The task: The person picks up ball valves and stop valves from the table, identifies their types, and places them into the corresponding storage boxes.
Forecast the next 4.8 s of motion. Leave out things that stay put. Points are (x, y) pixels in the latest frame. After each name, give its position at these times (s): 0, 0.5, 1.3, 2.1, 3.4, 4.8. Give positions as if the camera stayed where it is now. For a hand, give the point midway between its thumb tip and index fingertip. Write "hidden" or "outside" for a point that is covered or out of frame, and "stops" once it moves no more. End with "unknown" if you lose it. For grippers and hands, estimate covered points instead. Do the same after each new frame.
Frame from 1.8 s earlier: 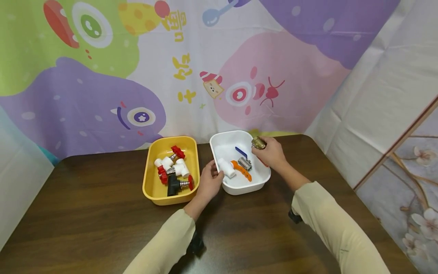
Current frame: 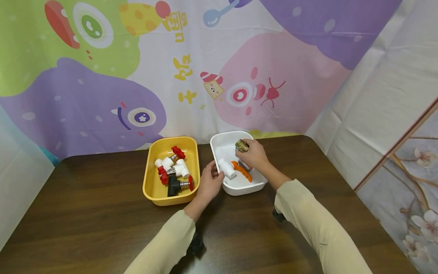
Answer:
brass ball valve: (242, 146) (240, 147) (236, 150) (234, 151) (233, 154) hidden
right hand: (236, 145) (234, 146) (231, 150) stops

